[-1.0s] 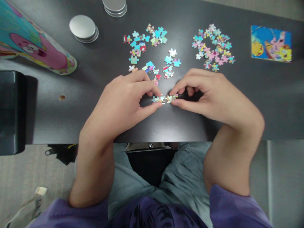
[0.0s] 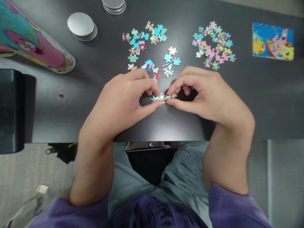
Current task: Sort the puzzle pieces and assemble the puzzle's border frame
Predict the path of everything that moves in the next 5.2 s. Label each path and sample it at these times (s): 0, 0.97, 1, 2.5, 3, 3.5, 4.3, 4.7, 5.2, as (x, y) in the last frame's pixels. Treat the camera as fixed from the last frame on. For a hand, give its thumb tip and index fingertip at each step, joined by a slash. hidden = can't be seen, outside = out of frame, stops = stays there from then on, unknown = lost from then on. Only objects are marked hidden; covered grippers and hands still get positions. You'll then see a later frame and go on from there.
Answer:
left hand: (157, 99)/(158, 97) (159, 100)/(165, 95) (159, 100)/(166, 95) (144, 103)/(146, 102) (134, 105)/(134, 100) (137, 103)/(139, 101) (128, 77)/(129, 72) (126, 46)/(127, 45) (130, 37)/(130, 34)
right hand: (168, 101)/(169, 100) (176, 103)/(176, 97) (176, 103)/(176, 98) (178, 88)/(176, 88) (158, 85)/(149, 85) (162, 83)/(156, 85) (180, 85)/(176, 86) (175, 87)/(178, 90) (175, 89)/(177, 89)

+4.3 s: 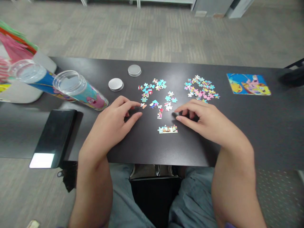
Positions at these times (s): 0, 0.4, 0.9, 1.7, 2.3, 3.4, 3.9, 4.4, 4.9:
pale gray edge puzzle piece: hidden hidden hidden hidden hidden (165, 111) (150, 121) stops
left hand: (141, 112)/(141, 108) (140, 94)/(141, 92) (142, 85)/(143, 84) (163, 91)/(165, 91) (167, 94)/(169, 90) (166, 113)/(163, 111) (147, 119)/(149, 120) (150, 123)/(149, 119) (147, 122)/(148, 120)

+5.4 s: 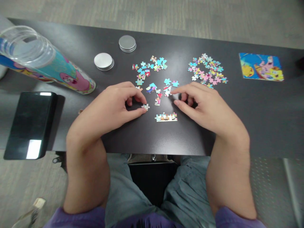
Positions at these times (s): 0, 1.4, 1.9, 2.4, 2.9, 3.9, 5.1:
multicolored puzzle border strip: (166, 117) (166, 117) (166, 117) (166, 117) (166, 117) (166, 117) (154, 113)
pink and red corner puzzle piece: (158, 102) (158, 102) (159, 102) (159, 106) (159, 104) hidden (186, 114)
pale gray edge puzzle piece: (146, 107) (143, 105) (146, 104) (151, 103) (155, 104) (154, 104) (181, 114)
left hand: (144, 109)/(144, 106) (141, 101)/(141, 95) (145, 106)/(145, 104) (146, 105)/(145, 103) (151, 106)/(151, 104) (160, 108)/(154, 100) (148, 107)/(142, 105)
right hand: (176, 101)/(167, 99) (168, 104)/(155, 101) (165, 105)/(159, 102) (165, 106)/(160, 106) (165, 106)/(161, 106) (162, 106)/(152, 111) (178, 107)/(175, 107)

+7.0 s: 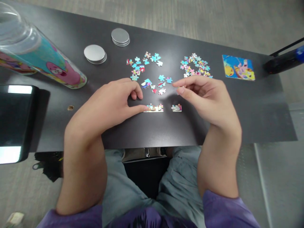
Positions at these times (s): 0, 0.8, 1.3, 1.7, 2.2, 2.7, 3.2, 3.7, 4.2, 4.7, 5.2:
green and pink edge puzzle piece: (178, 89) (165, 108) (165, 110) (162, 108) stops
pink and yellow edge puzzle piece: hidden hidden hidden hidden hidden hidden (122, 74) (115, 78) (132, 82) (170, 100) (167, 108)
left hand: (147, 106)/(138, 101) (149, 110)/(142, 102) (148, 109)/(142, 102) (146, 108)/(141, 102) (142, 104)/(139, 102) (131, 89)/(131, 75) (124, 83)/(119, 76) (121, 79)/(113, 79) (133, 86)/(132, 82) (169, 102)/(165, 94) (158, 110)/(156, 104)
right hand: (168, 90)/(171, 90) (157, 109)/(170, 108) (157, 105)/(173, 105) (175, 90)/(181, 95) (172, 92)/(163, 79) (168, 95)/(161, 82) (168, 96)/(162, 81) (166, 98)/(162, 82) (169, 94)/(167, 83) (168, 105)/(172, 103) (165, 107)/(170, 106)

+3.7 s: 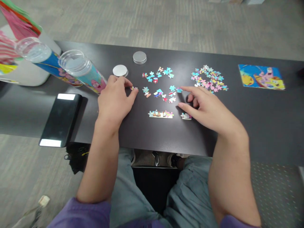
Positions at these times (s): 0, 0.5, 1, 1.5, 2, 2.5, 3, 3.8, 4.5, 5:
pink and yellow edge puzzle piece: (133, 89) (146, 92) (179, 108) (176, 115) stops
left hand: (137, 89)/(131, 89) (147, 95)/(146, 92) (178, 110)/(174, 103) (168, 117)/(166, 111) (169, 116)/(168, 112) (173, 116)/(170, 114) (173, 116)/(169, 114) (171, 114)/(170, 116) (176, 116)/(170, 117) (171, 114)/(169, 116)
right hand: (176, 106)/(172, 92) (179, 103)/(178, 93) (176, 112)/(181, 110) (174, 114)/(179, 113) (180, 114)/(180, 112) (184, 119)/(184, 117) (180, 118)/(179, 116) (178, 120)/(177, 113) (177, 118)/(176, 116) (177, 117)/(176, 116)

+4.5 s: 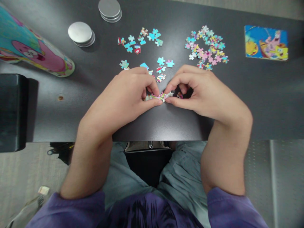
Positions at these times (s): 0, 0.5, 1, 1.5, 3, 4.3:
pink and red corner puzzle piece: (180, 96) (180, 96) (180, 96) (180, 96) (180, 97) (174, 98)
left hand: (166, 98)/(159, 100) (160, 97)/(157, 99) (163, 98)/(158, 99) (163, 99)/(158, 99) (162, 99)/(162, 98) (142, 76)/(143, 76)
right hand: (167, 100)/(167, 98) (168, 99)/(166, 98) (166, 103)/(168, 98) (169, 101)/(169, 94) (179, 100)/(180, 96) (173, 95)/(177, 94)

